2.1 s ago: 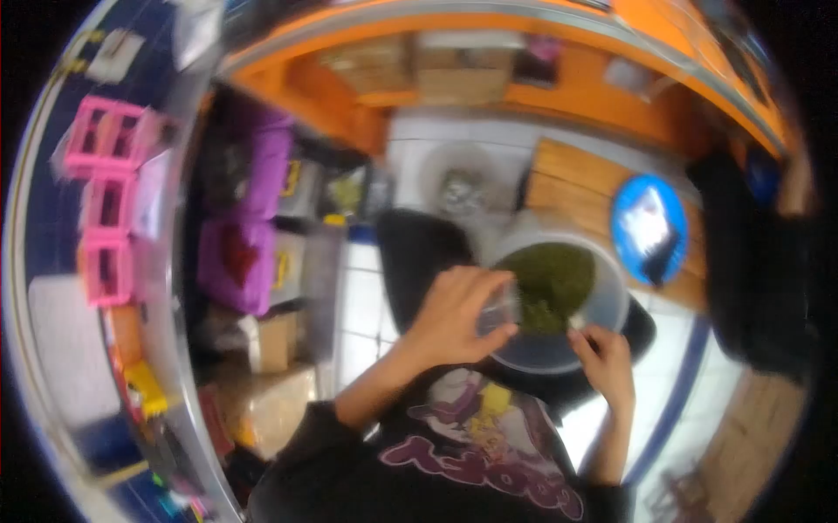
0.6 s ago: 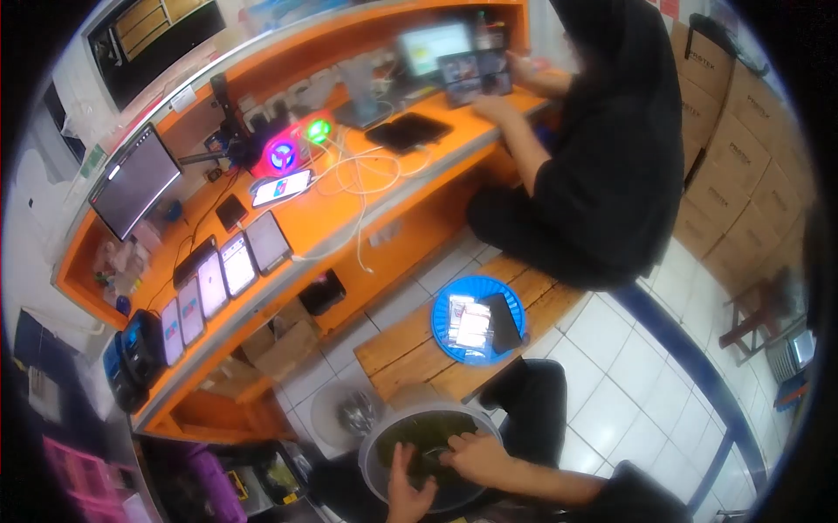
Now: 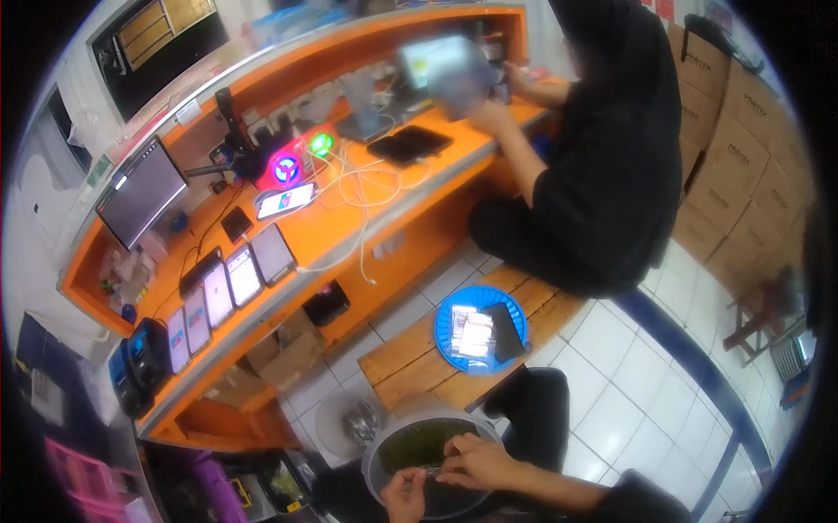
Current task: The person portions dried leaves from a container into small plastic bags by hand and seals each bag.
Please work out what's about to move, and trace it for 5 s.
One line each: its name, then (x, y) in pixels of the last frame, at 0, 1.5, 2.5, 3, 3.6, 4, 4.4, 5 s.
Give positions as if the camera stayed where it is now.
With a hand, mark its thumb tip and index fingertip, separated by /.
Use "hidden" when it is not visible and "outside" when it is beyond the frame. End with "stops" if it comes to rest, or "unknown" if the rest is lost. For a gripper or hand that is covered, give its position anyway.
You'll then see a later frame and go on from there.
small clear plastic bag: hidden (475, 365) (429, 466) (432, 470) (426, 465) (423, 475) (417, 495) (426, 495)
left hand: (423, 472)/(420, 474) (338, 475)/(336, 469) (424, 460)/(429, 462) (427, 482)/(422, 484) (423, 470)/(425, 472) (427, 477)/(418, 478) (408, 486)/(411, 490) (417, 480)/(411, 472)
right hand: (446, 479)/(448, 474) (474, 373)/(477, 364) (438, 474)/(434, 462) (442, 462)/(434, 443) (430, 475)/(433, 457) (433, 475)/(435, 463) (434, 517)/(437, 505) (435, 491)/(428, 501)

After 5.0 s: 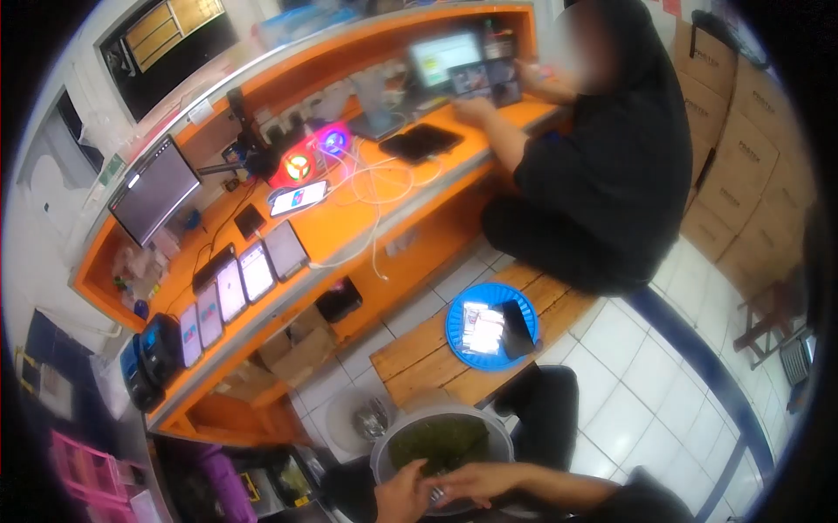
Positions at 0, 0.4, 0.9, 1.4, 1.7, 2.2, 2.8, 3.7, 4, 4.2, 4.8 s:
metal spoon: hidden hidden hidden (464, 459) (450, 461) (445, 457) (454, 464) (455, 463) (480, 447) (455, 465) (452, 475)
small clear plastic bag: (433, 493) (441, 483) (378, 476) (374, 477) (377, 474) (374, 474) (362, 478) (426, 472) (416, 476) (425, 473) (439, 472)
left hand: (426, 478)/(420, 470) (461, 487)/(440, 460) (399, 478)/(379, 458) (358, 468)/(369, 461) (362, 468)/(373, 461) (361, 468)/(373, 461) (350, 474)/(355, 464) (442, 477)/(419, 456) (426, 481)/(406, 461) (443, 477)/(417, 457) (431, 475)/(431, 469)
right hand: (442, 490)/(436, 499) (445, 465)/(442, 490) (456, 442)/(462, 450) (470, 463)/(474, 458) (461, 467)/(459, 461) (444, 461)/(446, 455) (449, 466)/(458, 463) (450, 468)/(447, 462) (479, 455)/(476, 446) (440, 472)/(437, 463) (451, 466)/(446, 462)

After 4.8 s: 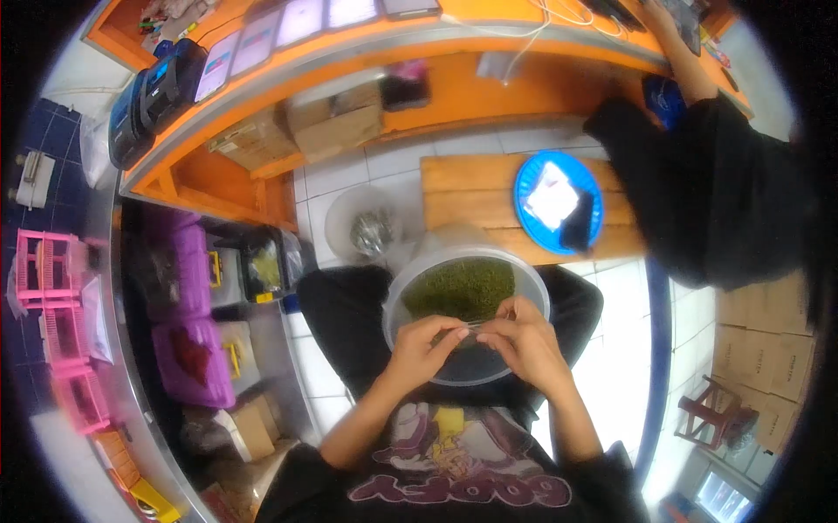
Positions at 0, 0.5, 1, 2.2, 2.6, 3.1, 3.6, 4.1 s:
small clear plastic bag: (471, 335) (397, 293) hidden hidden hidden hidden hidden hidden
small clear plastic bag: hidden hidden hidden (574, 253) (475, 362) (482, 324) (467, 337) (451, 362)
left hand: (460, 335)/(460, 327) (364, 278)/(369, 279) (327, 278)/(326, 270) (477, 303)/(487, 295) (466, 344)/(468, 339) (486, 343)/(472, 337) (469, 344)/(459, 336) (444, 348)/(446, 354)
right hand: (490, 336)/(489, 328) (537, 300)/(555, 277) (545, 221)/(546, 218) (560, 243)/(567, 258) (495, 358)/(501, 330) (493, 341)/(499, 313) (477, 345)/(481, 331) (456, 391)/(465, 374)

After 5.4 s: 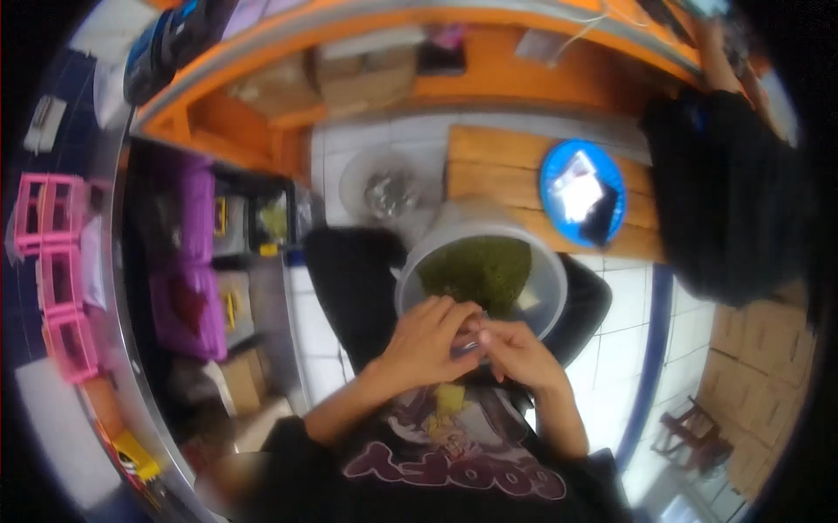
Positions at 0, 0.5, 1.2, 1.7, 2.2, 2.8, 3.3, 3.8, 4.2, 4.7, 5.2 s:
metal spoon: hidden (453, 327) (457, 284) (477, 287) (516, 293) (548, 303) (507, 291) (475, 282) (467, 282) (458, 282) (448, 282)
small clear plastic bag: (466, 341) (348, 281) (368, 285) (388, 288) (415, 314) (446, 310) (473, 297) (476, 296) (484, 306) (482, 301) (371, 184)
left hand: (473, 351)/(473, 310) (366, 289)/(346, 253) (381, 294)/(370, 263) (401, 299)/(390, 263) (426, 334)/(409, 286) (456, 322)/(444, 284) (495, 315)/(482, 275) (482, 295)/(480, 271) (482, 292)/(477, 286) (474, 290)/(472, 287) (339, 171)/(344, 173)
right hand: (477, 336)/(458, 339) (464, 326)/(469, 325) (440, 279)/(440, 274) (462, 286)/(464, 295) (514, 281)/(496, 293) (571, 309)/(557, 295) (493, 326)/(492, 308) (514, 318)/(509, 308) (505, 320)/(506, 312) (501, 315)/(508, 286) (590, 260)/(600, 250)

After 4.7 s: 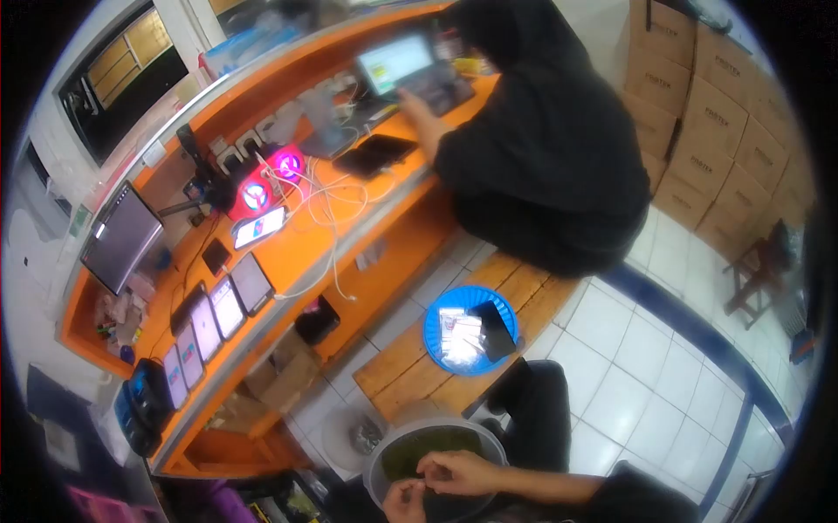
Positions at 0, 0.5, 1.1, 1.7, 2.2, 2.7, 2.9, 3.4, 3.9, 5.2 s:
small clear plastic bag: (422, 486) (310, 468) hidden hidden hidden hidden hidden hidden hidden hidden
small clear plastic bag: hidden hidden hidden (404, 455) (422, 484) (421, 479) (420, 480) (426, 509) (436, 506) (335, 520)
left hand: (416, 482)/(418, 480) (288, 471)/(293, 469) (325, 515)/(324, 510) (385, 465)/(397, 453) (412, 483)/(413, 481) (415, 485)/(423, 483) (423, 487)/(421, 484) (424, 504)/(427, 498) (425, 491)/(416, 479) outside/(330, 504)
right hand: (433, 487)/(422, 470) (461, 410)/(461, 398) (459, 369)/(463, 367) (425, 476)/(423, 471) (430, 483)/(417, 465) (432, 486)/(428, 469) (429, 487)/(427, 476) outside/(426, 522) (441, 504)/(434, 512) (447, 477)/(447, 472)

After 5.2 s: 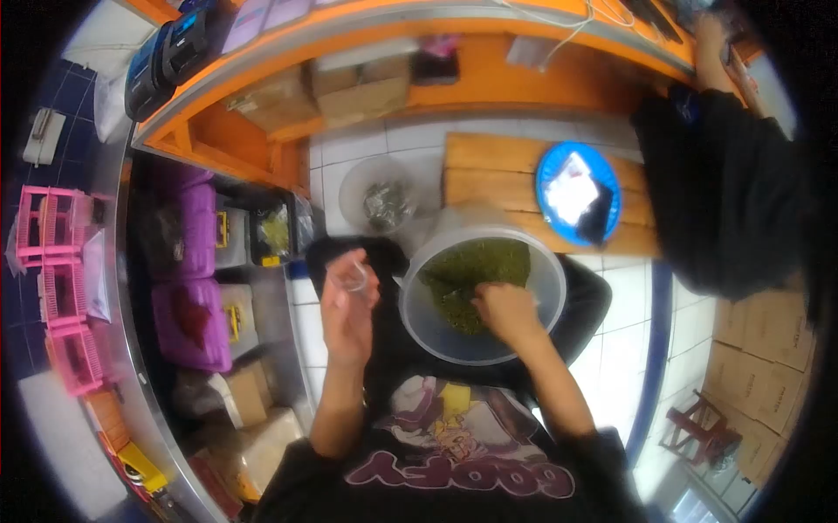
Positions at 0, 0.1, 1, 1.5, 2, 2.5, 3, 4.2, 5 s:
metal spoon: (466, 293) (455, 288) (464, 271) (547, 292) (553, 287) (512, 289) (478, 290) hidden (467, 281)
small clear plastic bag: (352, 280) (369, 285) (367, 287) (437, 311) (468, 295) (475, 304) (480, 303) (460, 311) hidden
left hand: (333, 293)/(356, 252) (349, 298)/(371, 255) (365, 304)/(372, 261) (450, 331)/(439, 278) (484, 303)/(466, 260) (487, 311)/(484, 275) (489, 300)/(485, 275) (451, 288)/(445, 280) (334, 256)/(328, 245)
right hand: (480, 303)/(482, 298) (457, 297)/(460, 290) (453, 275)/(461, 280) (551, 287)/(542, 287) (577, 298)/(565, 284) (501, 316)/(503, 295) (507, 319)/(506, 311) (526, 316)/(542, 255) (560, 224)/(561, 219)

